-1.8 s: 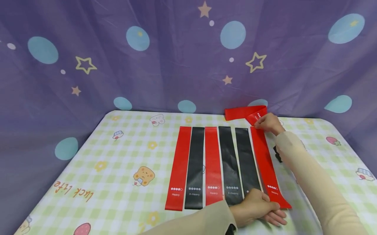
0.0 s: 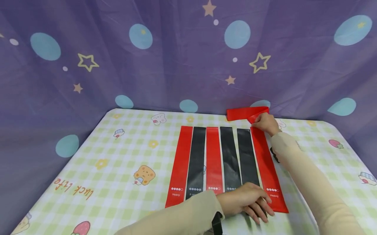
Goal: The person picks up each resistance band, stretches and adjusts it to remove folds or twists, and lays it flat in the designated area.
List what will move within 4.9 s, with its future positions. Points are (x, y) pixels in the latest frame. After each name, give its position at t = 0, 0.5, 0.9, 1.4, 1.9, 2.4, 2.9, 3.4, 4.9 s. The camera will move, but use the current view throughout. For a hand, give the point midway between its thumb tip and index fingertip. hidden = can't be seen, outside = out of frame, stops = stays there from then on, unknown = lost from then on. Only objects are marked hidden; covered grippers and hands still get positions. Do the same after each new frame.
red resistance band: (250, 114) (249, 114) (246, 114) (243, 115) (242, 121) (242, 126) (240, 128) (238, 132) (250, 148)
left hand: (267, 203) (243, 165) (234, 151) (233, 141) (233, 134) (231, 143) (232, 145) (239, 152) (248, 178)
right hand: (250, 125) (251, 125) (253, 121) (247, 121) (240, 138) (239, 147) (236, 142) (236, 140) (250, 117)

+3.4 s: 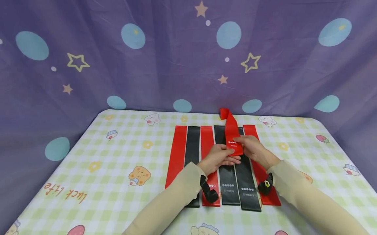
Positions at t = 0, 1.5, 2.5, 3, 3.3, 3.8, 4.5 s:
red resistance band: (232, 130) (243, 146) (265, 155) (269, 158) (271, 160) stops
left hand: (232, 150) (241, 174) (268, 193) (276, 195) (280, 196) (280, 197) (284, 203)
right hand: (229, 138) (242, 115) (260, 117) (261, 123) (264, 127) stops

